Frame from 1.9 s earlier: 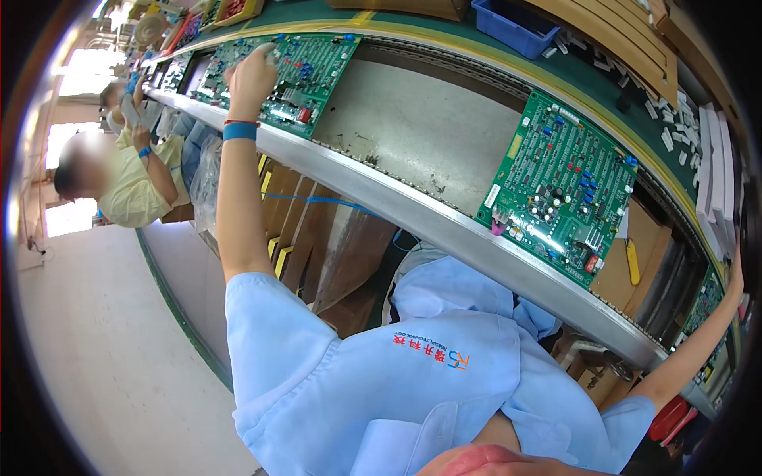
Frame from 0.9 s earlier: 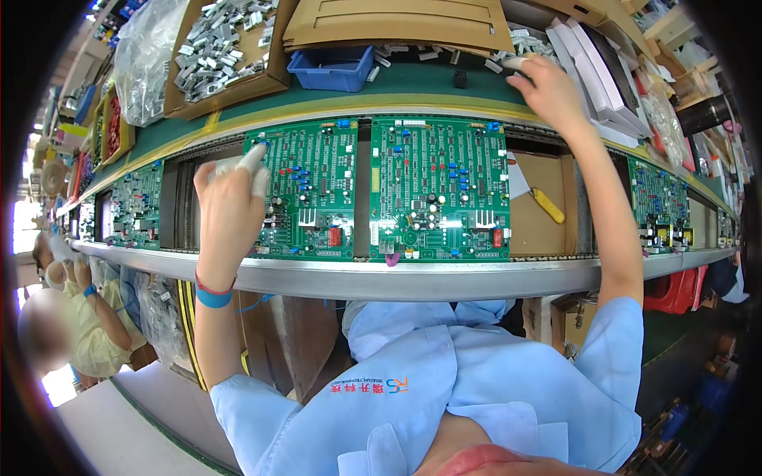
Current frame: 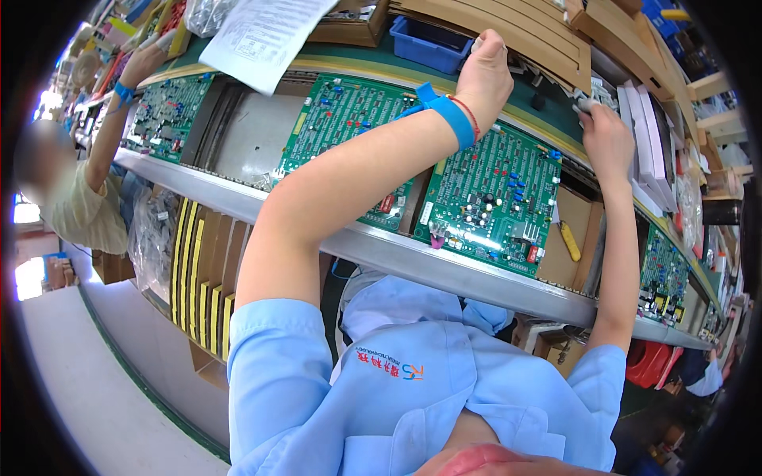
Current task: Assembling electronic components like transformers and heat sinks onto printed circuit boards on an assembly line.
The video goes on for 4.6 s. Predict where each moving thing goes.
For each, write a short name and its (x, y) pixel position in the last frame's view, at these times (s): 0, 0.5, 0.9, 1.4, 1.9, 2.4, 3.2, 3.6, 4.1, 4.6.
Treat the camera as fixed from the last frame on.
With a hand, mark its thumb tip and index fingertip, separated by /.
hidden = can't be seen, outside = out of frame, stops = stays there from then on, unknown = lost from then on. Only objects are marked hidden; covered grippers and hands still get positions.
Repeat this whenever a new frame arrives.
printed paper sheet: (264, 33) (264, 33) (264, 33) (264, 33) (264, 33) (257, 66) hidden (707, 325) (708, 264) (688, 302)
long white connector: (577, 109) (554, 108) (368, 75) (355, 81) stops
small white connector: hidden hidden (279, 111) (264, 150) (284, 162) (289, 166) hidden hidden hidden hidden
left hand: (479, 76)/(477, 62) (468, 69)/(468, 55) (274, 118)/(274, 104) (257, 159)/(258, 154) (272, 164)/(267, 163) (283, 163)/(263, 170) (227, 133)/(234, 132) (240, 146)/(247, 143) (247, 154)/(247, 150) (237, 151)/(241, 144)
right hand: (584, 115)/(588, 112) (562, 114)/(565, 106) (383, 72)/(385, 72) (369, 75)/(370, 75) (352, 57)/(350, 49) (366, 6)/(358, 3) unknown

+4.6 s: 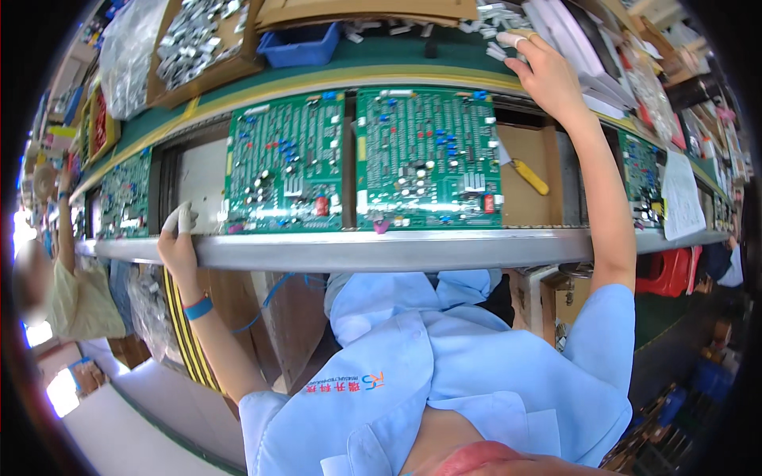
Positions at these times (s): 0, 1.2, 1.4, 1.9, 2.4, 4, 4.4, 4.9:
black box-shaped component: (431, 50) (431, 50) (431, 50) (434, 51) (439, 86) (399, 187) stops
left hand: (184, 213)/(186, 204) (180, 167)/(184, 153) (202, 124)/(208, 110) (227, 94)/(233, 82) (212, 43)/(214, 33) (354, 197)/(363, 183) (365, 201)/(374, 187) (366, 202)/(376, 188)
right hand: (512, 58)/(507, 43) (603, 35)/(604, 24) (615, 52)/(617, 43) (437, 55)/(430, 42) (444, 97)/(429, 72) (619, 53)/(622, 50) unknown

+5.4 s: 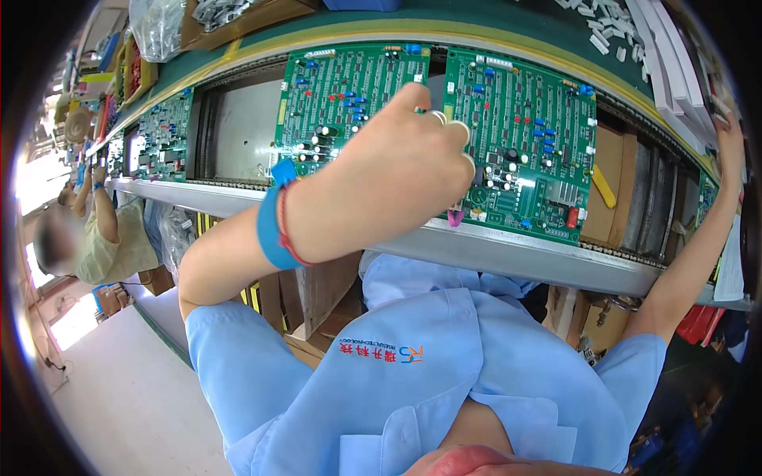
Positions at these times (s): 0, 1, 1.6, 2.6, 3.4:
black box-shaped component: hidden (410, 51) (307, 139) (314, 147) (314, 147)
small aluminium heat sink: hidden hidden hidden (279, 146) (289, 171)
left hand: (441, 164)/(436, 165) outside outside (270, 147)/(276, 103) (280, 155)/(298, 118)

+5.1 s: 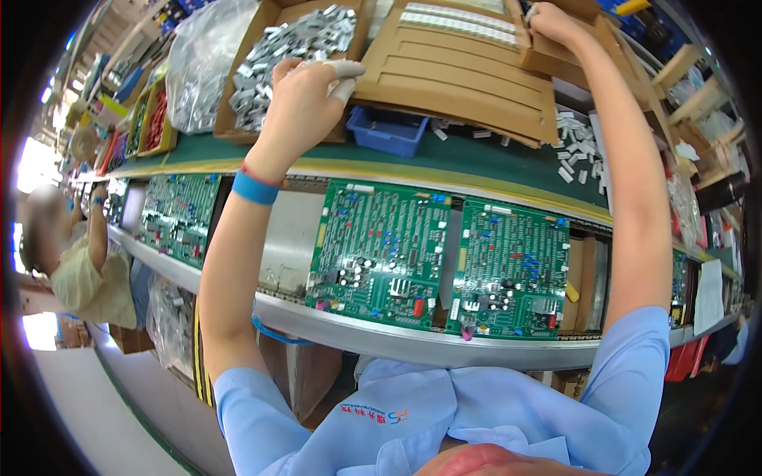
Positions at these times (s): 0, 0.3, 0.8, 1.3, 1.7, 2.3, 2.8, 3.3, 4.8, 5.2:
black cylindrical capacitor: hidden (553, 20) (566, 109) (557, 235) (544, 291) (492, 316) (488, 317) hidden hidden hidden
black cylindrical capacitor: hidden hidden (584, 118) (576, 233) (570, 291) (517, 327) (549, 335) (580, 341) (447, 333) (342, 309)
white rectangular component: hidden hidden hidden hidden hidden (465, 251) (463, 273) (509, 323) hidden hidden
left hand: (349, 83)/(358, 69) (392, 26)/(406, 15) (392, 18)/(390, 11) (431, 16)/(433, 9) (488, 204)/(481, 195) (467, 253)/(462, 237) (449, 279)/(459, 259) (512, 329)/(518, 315) (348, 302)/(358, 288) (285, 297)/(285, 282)
right hand: (530, 25)/(530, 29) (550, 17)/(546, 12) (586, 87)/(562, 99) (564, 234)/(540, 213) (546, 303)/(537, 281) (502, 328)/(505, 310) (504, 327)/(505, 315) (553, 341)/(556, 324) (446, 331)/(434, 317) (362, 299)/(347, 291)

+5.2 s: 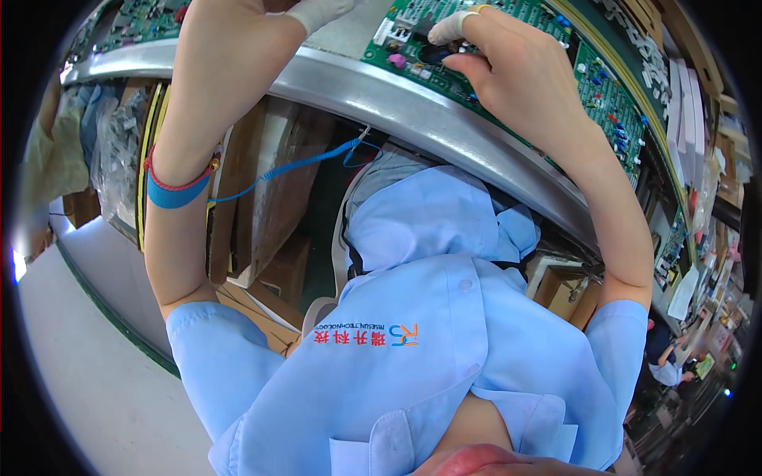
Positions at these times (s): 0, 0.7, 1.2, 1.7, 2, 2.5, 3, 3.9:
white rectangular component: hidden hidden (453, 74) (443, 77) hidden hidden hidden (459, 95)
left hand: (354, 1)/outside (372, 18)/outside (461, 46)/(547, 37) (453, 67)/(532, 35) (425, 70)/(470, 55) (483, 17)/outside (477, 26)/outside outside
right hand: (461, 55)/(446, 35) (457, 59)/(464, 55) (564, 121)/(565, 84) (590, 136)/(593, 105) (630, 170)/(638, 144) (566, 326)/(568, 322) (552, 309)/(558, 308) (548, 293)/(558, 294)

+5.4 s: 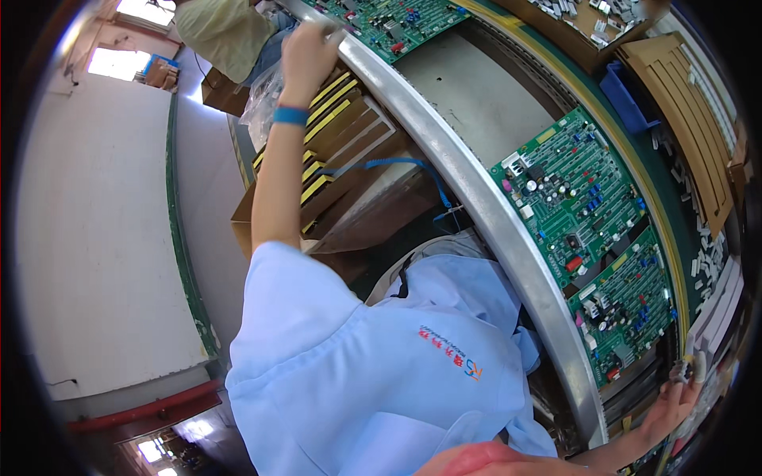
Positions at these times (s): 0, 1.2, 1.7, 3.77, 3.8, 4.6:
small dark coil component: (682, 371) (601, 339) (603, 338) hidden hidden hidden
yellow and black transformer: hidden (308, 63) (378, 61) (636, 340) (637, 346) (622, 347)
left hand: (343, 33)/(338, 26) (307, 59)/(307, 51) (379, 38)/(396, 30) (619, 352)/(675, 303) (620, 358)/(680, 321) (611, 345)/(648, 348)
right hand: (677, 384)/(695, 357) (598, 358)/(612, 350) (601, 360)/(611, 348) outside outside (497, 444)/(497, 450)

